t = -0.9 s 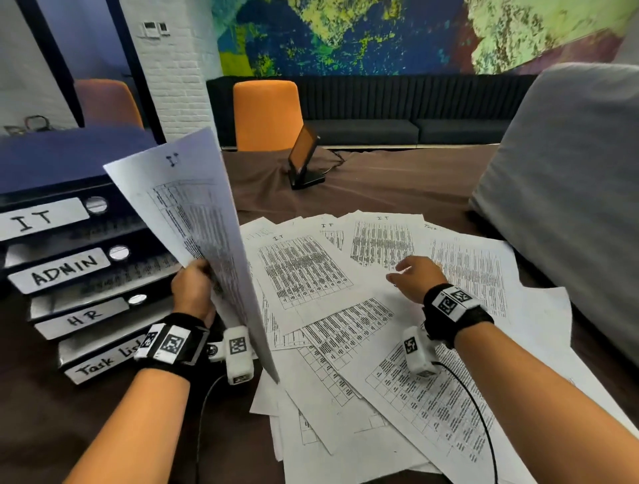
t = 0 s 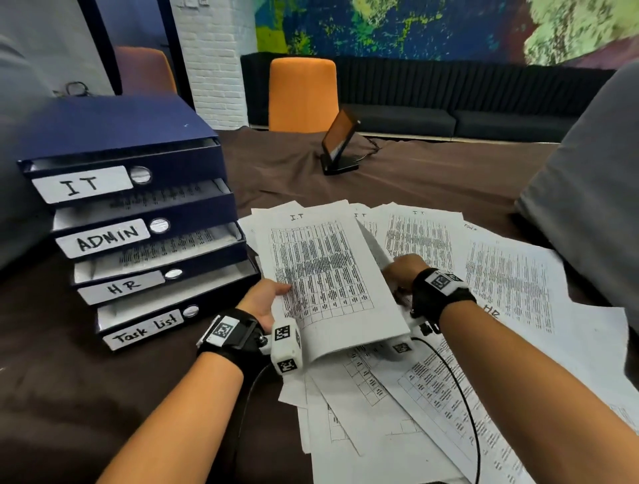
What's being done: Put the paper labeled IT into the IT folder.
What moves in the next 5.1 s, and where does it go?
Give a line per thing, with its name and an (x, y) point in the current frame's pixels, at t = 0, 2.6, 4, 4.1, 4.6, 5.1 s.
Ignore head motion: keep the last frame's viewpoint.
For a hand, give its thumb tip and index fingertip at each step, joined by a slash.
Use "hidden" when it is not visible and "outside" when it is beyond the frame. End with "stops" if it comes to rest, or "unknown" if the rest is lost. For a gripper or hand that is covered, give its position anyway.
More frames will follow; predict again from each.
stack of printed sheets labeled IT: (319, 274) (471, 174) (443, 207) (436, 222) (363, 184) (237, 224)
left hand: (288, 294)/(294, 290) (399, 187)/(399, 189) (374, 223)/(380, 216) (366, 239)/(370, 243) (292, 226)/(280, 180) (182, 245)/(191, 221)
right hand: (386, 271)/(389, 272) (500, 194)/(493, 167) (491, 260)/(472, 247) (475, 284)/(461, 281) (434, 231)/(421, 222) (337, 222)/(325, 199)

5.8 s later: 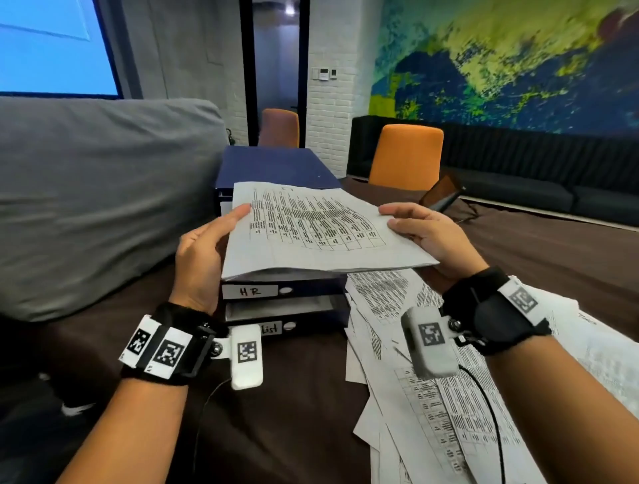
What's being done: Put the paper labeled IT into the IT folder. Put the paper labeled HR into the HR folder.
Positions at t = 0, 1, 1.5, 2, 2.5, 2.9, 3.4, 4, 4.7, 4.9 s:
stack of printed sheets labeled IT: (318, 228) (282, 183) (301, 193) (301, 193) hidden hidden hidden hidden hidden hidden
printed sheet with bold HR label: (484, 419) (484, 419) (484, 419) (484, 419) (484, 419) (484, 419) (484, 419) outside (514, 405) (516, 399)
printed sheet labeled HR: (526, 410) (526, 410) (526, 410) (526, 410) (526, 410) (526, 410) (526, 410) (526, 410) (518, 335) (535, 332)
left hand: (243, 208)/(249, 208) (208, 174)/(236, 182) (233, 208)/(233, 206) (303, 223)/(301, 191) (343, 212)/(331, 183) (472, 352)/(455, 335) (572, 449)/(498, 399) (508, 383)/(497, 377) (425, 362)/(414, 356) (429, 351)/(419, 350)
right hand: (388, 224)/(379, 211) (356, 178)/(346, 183) (350, 213)/(345, 222) (369, 222)/(367, 228) (401, 238)/(399, 244) (487, 308)/(487, 317) outside (570, 366)/(578, 362) (544, 405)/(545, 407) (555, 417)/(545, 416)

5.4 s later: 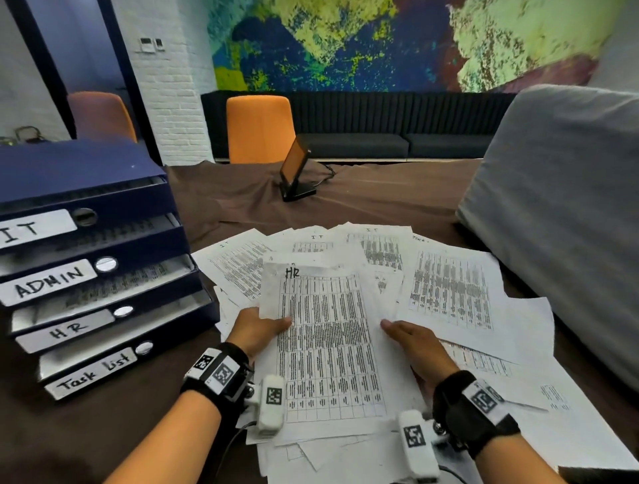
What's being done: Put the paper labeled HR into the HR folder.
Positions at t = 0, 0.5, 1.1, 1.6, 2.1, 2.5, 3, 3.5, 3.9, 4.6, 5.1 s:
printed sheet with bold HR label: (329, 344) (274, 342) (267, 337) (266, 349) (284, 345) (282, 351) (277, 342) (280, 347) (281, 410) hidden hidden
printed sheet labeled HR: (344, 264) (269, 250) (264, 237) (248, 297) hidden hidden hidden hidden hidden hidden hidden
printed sheet with red HR label: (384, 284) (384, 284) (384, 284) (384, 284) (384, 284) (341, 285) (337, 272) (344, 228) (278, 333) (279, 302) (335, 327)
left hand: (289, 322)/(285, 315) (245, 325)/(239, 321) (248, 321)/(250, 315) (239, 319)/(236, 315) (258, 328)/(257, 312) (250, 340)/(252, 331) (248, 332)/(246, 316) (241, 322)/(247, 328) (241, 299)/(244, 317) (245, 306)/(247, 297) (292, 324)/(273, 282)
right hand: (380, 325)/(375, 331) (333, 313)/(333, 326) (345, 319)/(332, 316) (327, 332)/(319, 329) (360, 305)/(372, 320) (358, 308)/(399, 298) (388, 290)/(383, 294) (403, 233)/(402, 239) (339, 314)/(335, 321) (427, 303)/(435, 306) (415, 332)/(418, 308)

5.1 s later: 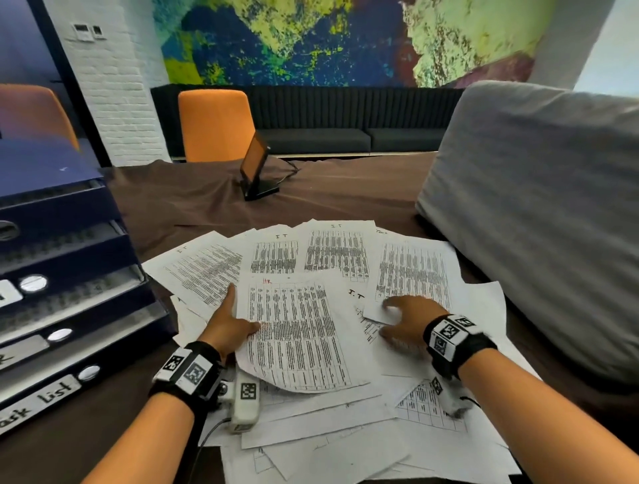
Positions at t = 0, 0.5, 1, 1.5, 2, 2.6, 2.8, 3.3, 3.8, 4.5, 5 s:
printed sheet with red HR label: (298, 331) (297, 339) (279, 344) hidden hidden hidden hidden hidden hidden hidden hidden
printed sheet with thin HR label: (414, 274) (412, 276) (357, 281) (276, 298) (279, 269) (270, 233) (286, 248) (290, 244) (243, 238) (159, 225) outside
left hand: (258, 328)/(236, 287) (259, 333)/(269, 317) (263, 327)/(269, 319) (259, 308)/(256, 313) (248, 283)/(221, 243) (227, 249)/(234, 233) (235, 252)/(244, 234) (240, 253)/(243, 234) (210, 271)/(216, 261) (136, 265)/(94, 225) (8, 304)/(39, 303)
right hand: (381, 326)/(384, 301) (363, 315)/(378, 304) (330, 311)/(333, 322) (268, 323)/(282, 315) (337, 283)/(335, 277) (340, 247)/(336, 231) (341, 248)/(331, 233) (346, 264)/(327, 253) (338, 253)/(335, 259) (271, 266)/(269, 247) (205, 256)/(194, 261)

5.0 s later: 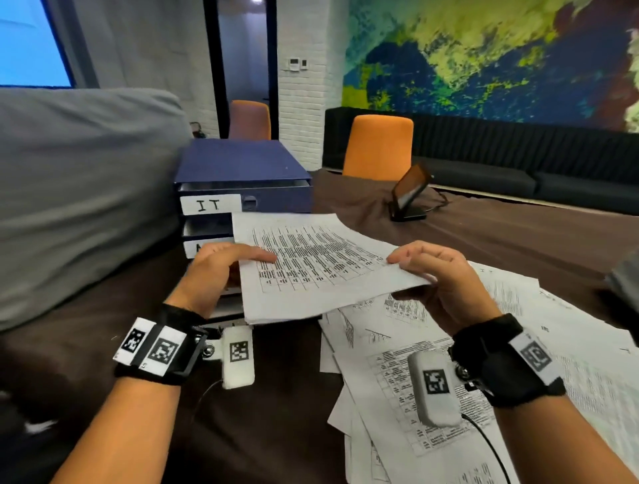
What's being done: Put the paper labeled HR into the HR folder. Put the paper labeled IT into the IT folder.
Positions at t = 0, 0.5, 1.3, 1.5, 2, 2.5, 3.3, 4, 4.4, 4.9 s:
printed sheet with thin HR label: (315, 261) (327, 313) (241, 277) (252, 265) (252, 265) hidden hidden hidden hidden hidden
printed sheet with bold I.T label: (404, 384) (404, 384) (404, 384) (404, 384) (404, 384) (404, 384) (426, 376) (379, 334) (390, 340) (406, 366)
left hand: (261, 256)/(276, 261) (279, 296)/(291, 290) (191, 253)/(218, 263) (185, 251)/(212, 261) (260, 269)/(266, 266) (399, 329)/(397, 319) (414, 341)/(386, 298) (355, 310)/(350, 311) (362, 317)/(362, 318) (374, 334)/(371, 296)
right hand: (397, 264)/(393, 267) (412, 296)/(406, 297) (324, 255)/(317, 257) (311, 259)/(315, 253) (330, 277)/(330, 278) (447, 314)/(446, 319) (518, 348)/(517, 349) (507, 346)/(508, 349) (499, 343)/(497, 347) (490, 395)/(541, 379)

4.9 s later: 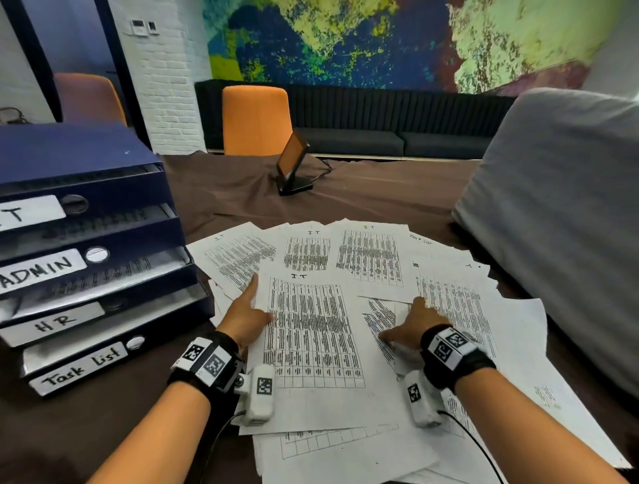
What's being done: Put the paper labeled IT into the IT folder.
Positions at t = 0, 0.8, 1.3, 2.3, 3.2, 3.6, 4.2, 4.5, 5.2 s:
printed sheet with bold I.T label: (312, 334) (309, 341) (301, 338) (307, 340) (295, 395) (304, 398) (329, 377) (329, 379) (315, 364)
printed sheet labeled IT: (369, 256) (369, 256) (367, 257) (338, 257) (281, 309) (288, 312) (291, 308) (277, 338) hidden
printed sheet labeled IT: (308, 251) (308, 251) (308, 251) (308, 251) (319, 255) (343, 241) (338, 236) (298, 292) (277, 295)
left hand: (270, 315)/(262, 278) (267, 324)/(280, 312) (257, 326)/(270, 311) (251, 270)/(278, 310) (245, 324)/(250, 308) (255, 323)/(257, 300) (260, 301)/(262, 303) (258, 287)/(266, 299) (236, 291)/(225, 250)
right hand: (380, 336)/(415, 309) (397, 309)/(399, 298) (399, 294)/(406, 296) (359, 334)/(359, 310) (351, 292)/(364, 293) (392, 264)/(396, 261) (401, 257)/(398, 253) (361, 294)/(359, 296) (368, 289)/(373, 298)

